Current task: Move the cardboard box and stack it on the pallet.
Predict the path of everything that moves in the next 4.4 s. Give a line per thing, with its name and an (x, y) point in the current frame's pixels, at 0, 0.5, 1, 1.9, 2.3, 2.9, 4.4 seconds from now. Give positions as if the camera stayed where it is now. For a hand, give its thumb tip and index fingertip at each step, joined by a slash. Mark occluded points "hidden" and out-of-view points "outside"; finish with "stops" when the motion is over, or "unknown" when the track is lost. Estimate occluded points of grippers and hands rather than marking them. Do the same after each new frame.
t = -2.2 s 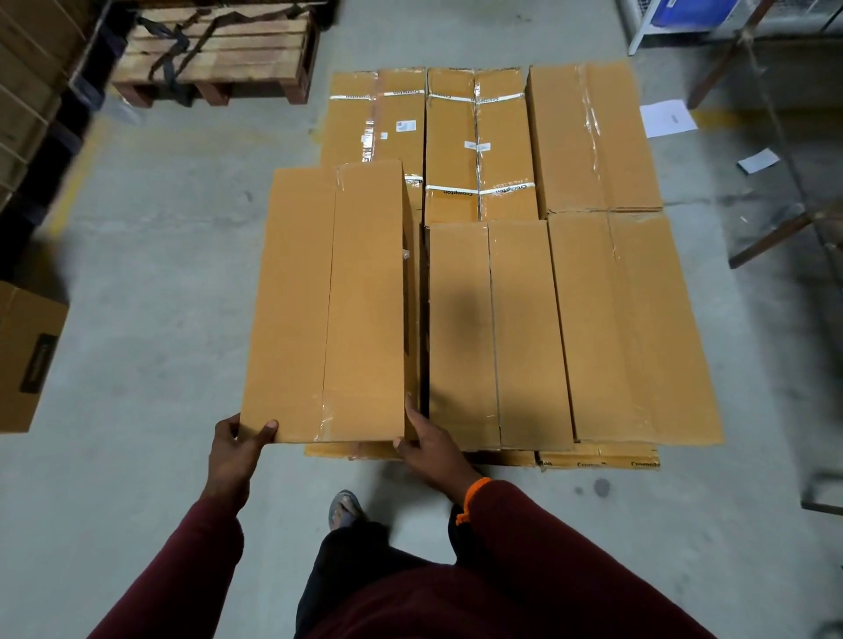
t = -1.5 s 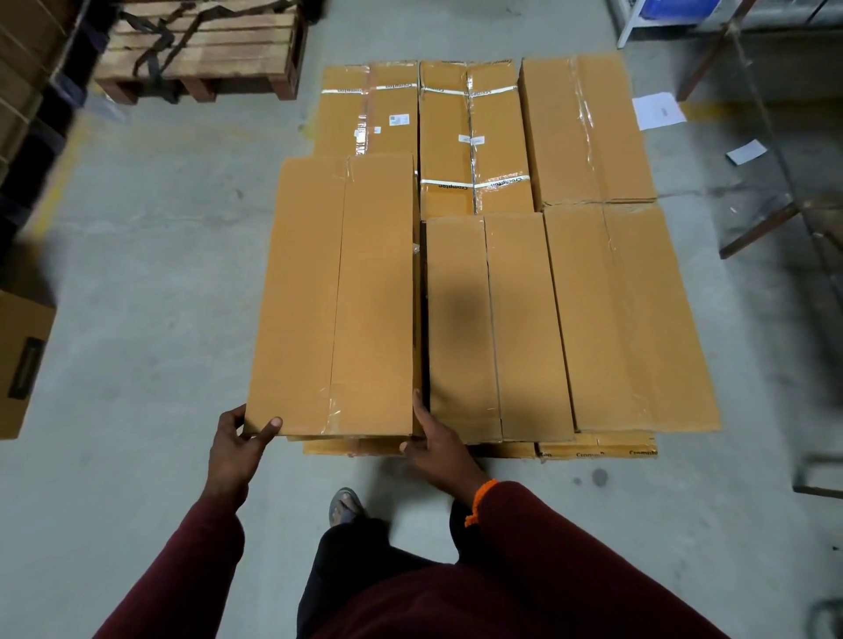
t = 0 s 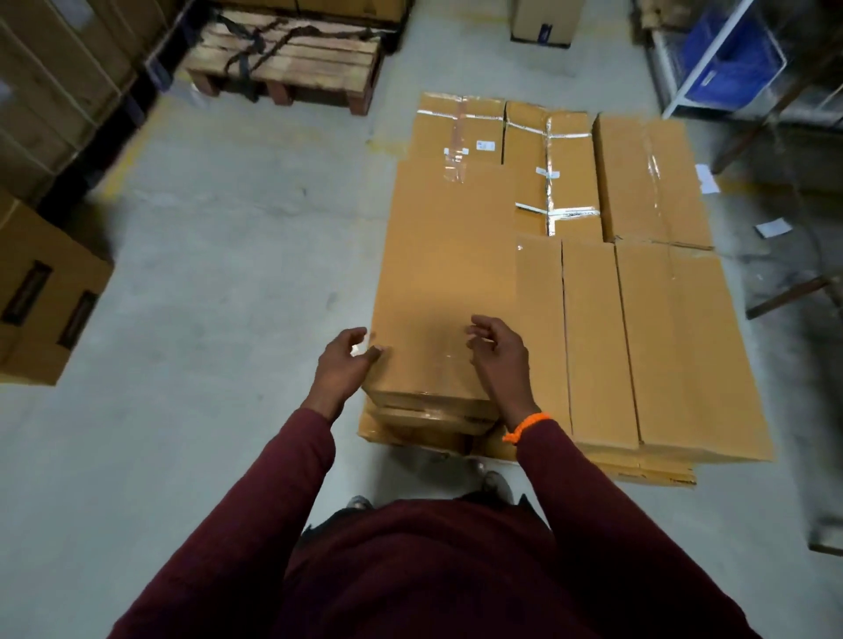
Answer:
brown cardboard box: hidden outside outside outside outside outside (182, 376)
left hand: (381, 346)/(366, 331) (165, 317)/(162, 307) outside outside outside outside outside/(44, 293)
right hand: (475, 340)/(470, 322) (230, 304)/(220, 297) outside outside outside outside outside/(145, 632)

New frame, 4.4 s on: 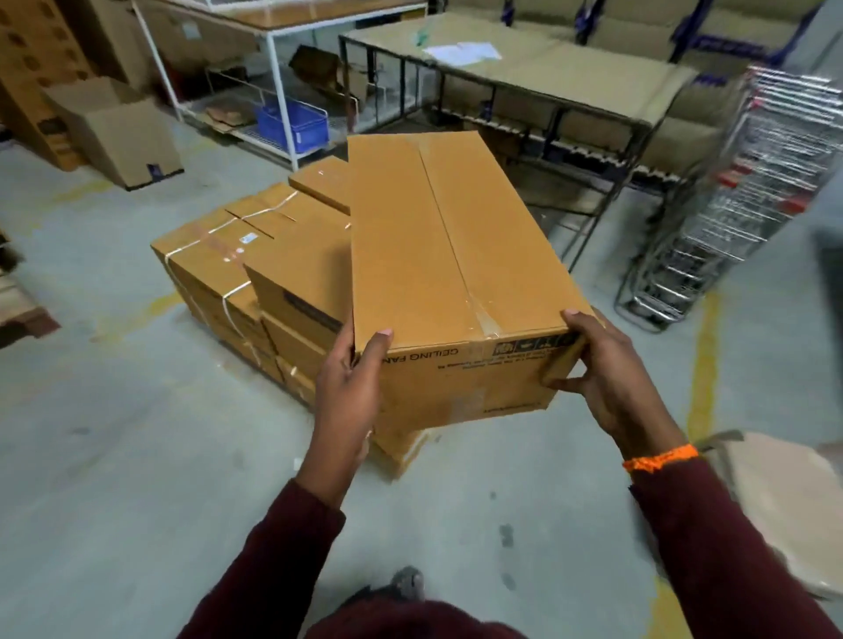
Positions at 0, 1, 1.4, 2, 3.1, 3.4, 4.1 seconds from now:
brown cardboard box: (454, 264) (496, 176) (475, 181) (461, 198) (451, 209) stops
left hand: (392, 328)/(369, 299) (488, 195)/(478, 188) (482, 216)/(465, 212) (489, 249)/(463, 251) (493, 276)/(476, 280) (491, 267)/(479, 278) (488, 282)/(483, 291)
right hand: (566, 312)/(555, 299) (541, 175)/(534, 183) (516, 184)/(506, 184) (510, 217)/(497, 216) (508, 249)/(503, 240) stops

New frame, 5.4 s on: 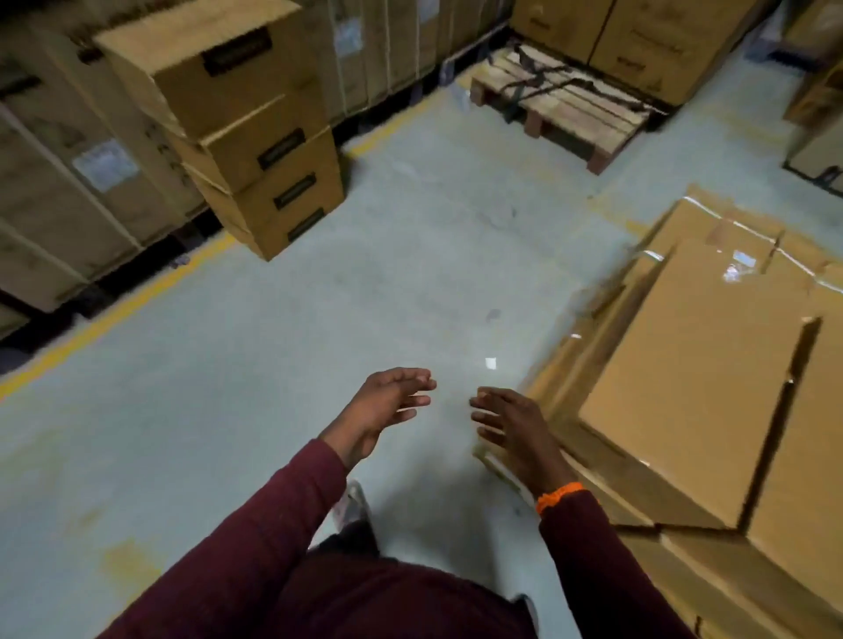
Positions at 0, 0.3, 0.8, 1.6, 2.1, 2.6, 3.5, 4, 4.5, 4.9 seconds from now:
brown cardboard box: (211, 59) (211, 59) (211, 59) (194, 36) (212, 40) (209, 9) (296, 142) (501, 183) outside outside
left hand: (423, 379)/(431, 376) (254, 287)/(267, 286) (202, 122)/(213, 127) (102, 13)/(108, 19) (123, 11)/(128, 34) outside (228, 17)/(271, 17) (473, 27)/(508, 4) outside outside
right hand: (478, 396)/(474, 393) (306, 287)/(310, 287) (230, 107)/(230, 114) (144, 37)/(149, 42) (158, 34)/(170, 50) outside/(189, 6) (239, 173)/(251, 172) (469, 259)/(466, 258) outside outside

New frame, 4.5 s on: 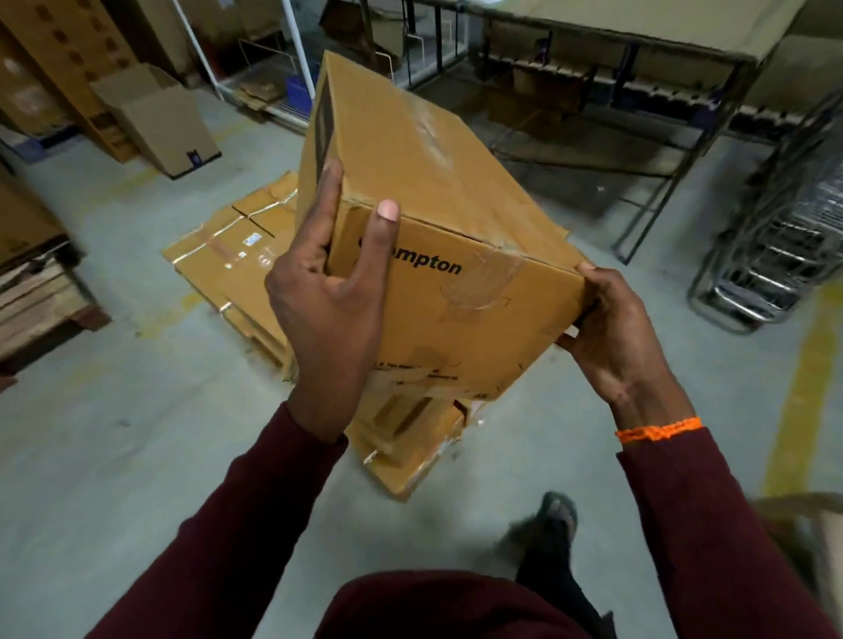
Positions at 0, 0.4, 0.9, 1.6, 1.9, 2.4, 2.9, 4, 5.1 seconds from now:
brown cardboard box: (428, 237) (593, 127) (603, 85) (500, 164) (495, 175) (486, 177) (488, 175) (347, 166) (347, 166)
left hand: (378, 201)/(323, 165) (592, 81)/(545, 71) (597, 44)/(564, 53) (542, 179)/(511, 197) (547, 194)/(518, 217) (545, 205)/(516, 221) (549, 203)/(525, 224) (521, 256)/(517, 254) outside
right hand: (578, 267)/(559, 258) (722, 121)/(711, 112) (688, 56)/(673, 63) (581, 147)/(560, 141) (580, 167)/(562, 167) (572, 175)/(557, 174) (582, 181)/(562, 182) (532, 237)/(523, 239) outside

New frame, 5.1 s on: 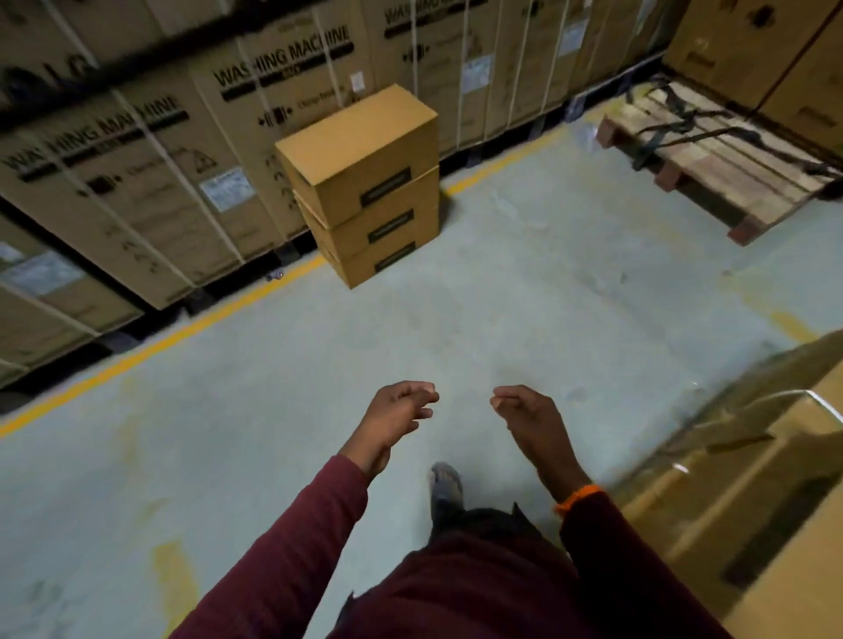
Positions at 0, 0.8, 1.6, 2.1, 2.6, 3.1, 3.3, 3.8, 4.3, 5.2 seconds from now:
brown cardboard box: (360, 152) (360, 152) (367, 162) (371, 120) (382, 148) (501, 183) (567, 180) (785, 152) outside outside
left hand: (431, 392)/(437, 391) (263, 153)/(271, 157) (299, 147)/(292, 152) (310, 75)/(316, 82) (392, 35)/(405, 43) (532, 78)/(532, 98) (612, 76)/(607, 99) outside outside outside
right hand: (494, 404)/(491, 398) (298, 160)/(301, 164) (326, 168)/(325, 169) (337, 104)/(339, 111) (408, 100)/(405, 108) (564, 126)/(560, 137) (649, 137)/(635, 139) outside outside outside

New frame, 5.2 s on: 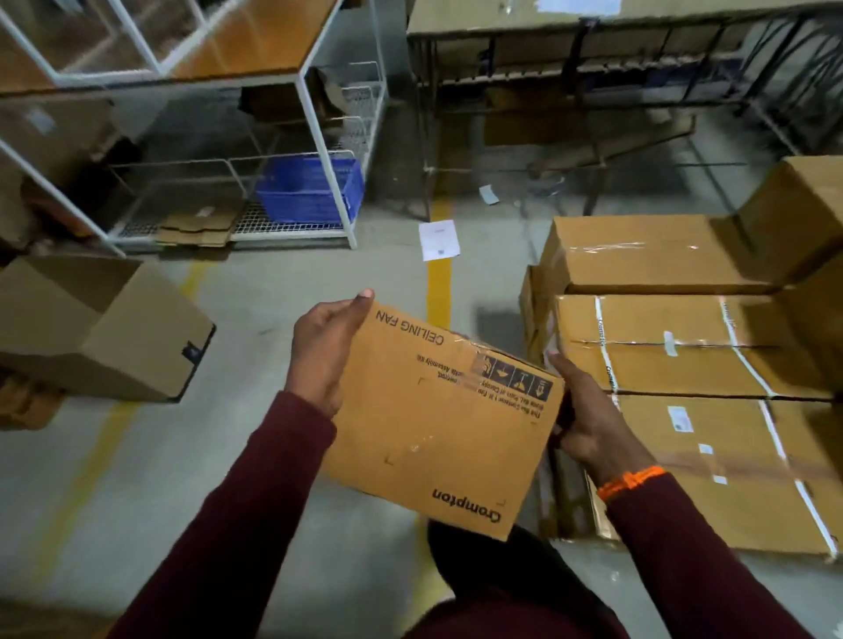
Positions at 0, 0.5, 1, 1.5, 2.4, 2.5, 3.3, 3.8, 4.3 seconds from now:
brown cardboard box: (441, 419) (455, 255) (535, 178) (628, 204) (671, 209) (672, 209) (680, 218) (673, 214) (673, 214)
left hand: (372, 292)/(371, 308) (435, 111)/(433, 129) (483, 88)/(492, 97) (577, 121)/(590, 126) (580, 149)/(610, 157) (581, 149)/(610, 158) (604, 153)/(624, 167) (615, 199)/(634, 199) (589, 364)/(599, 379)
right hand: (545, 355)/(535, 376) (523, 230)/(519, 238) (519, 175)/(545, 166) (600, 185)/(633, 188) (600, 202)/(627, 217) (600, 204)/(627, 219) (617, 211)/(637, 233) (585, 249)/(587, 267) (579, 393)/(584, 400)

